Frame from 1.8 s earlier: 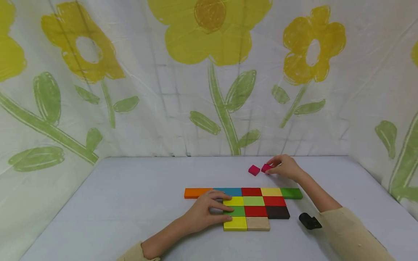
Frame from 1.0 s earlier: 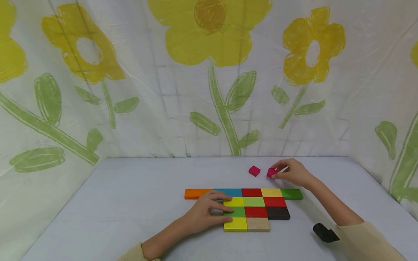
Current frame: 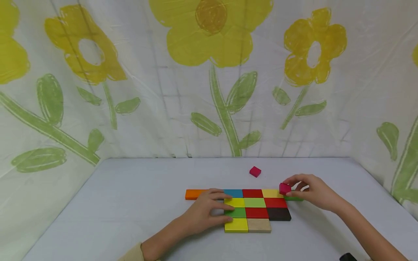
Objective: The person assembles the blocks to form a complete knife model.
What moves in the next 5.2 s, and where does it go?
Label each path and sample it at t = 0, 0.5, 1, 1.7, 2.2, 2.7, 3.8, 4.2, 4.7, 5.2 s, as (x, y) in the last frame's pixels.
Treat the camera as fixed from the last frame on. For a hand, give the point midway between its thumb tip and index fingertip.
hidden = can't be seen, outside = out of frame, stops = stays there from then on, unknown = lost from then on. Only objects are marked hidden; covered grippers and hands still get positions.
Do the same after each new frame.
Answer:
small magenta square block: (285, 188) (288, 193) (292, 199) (291, 203) stops
right hand: (283, 190) (287, 195) (290, 201) (290, 204) (289, 204) (290, 203) (297, 193) (295, 185) (274, 173) (260, 167)

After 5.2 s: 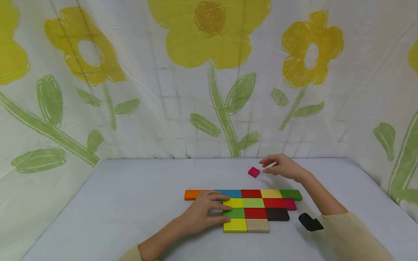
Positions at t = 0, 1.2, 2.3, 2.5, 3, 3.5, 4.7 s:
small magenta square block: (254, 172) (251, 175) (261, 182) (263, 184) (269, 199) (274, 213) (275, 225)
right hand: (258, 168) (251, 176) (260, 185) (263, 188) (271, 201) (275, 216) (276, 228)

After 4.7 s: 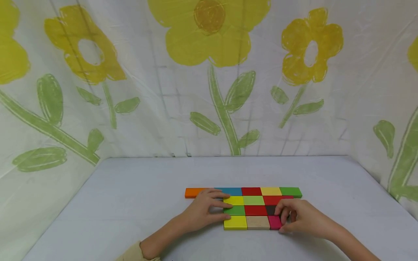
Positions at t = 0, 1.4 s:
right hand: (276, 225) (279, 214)

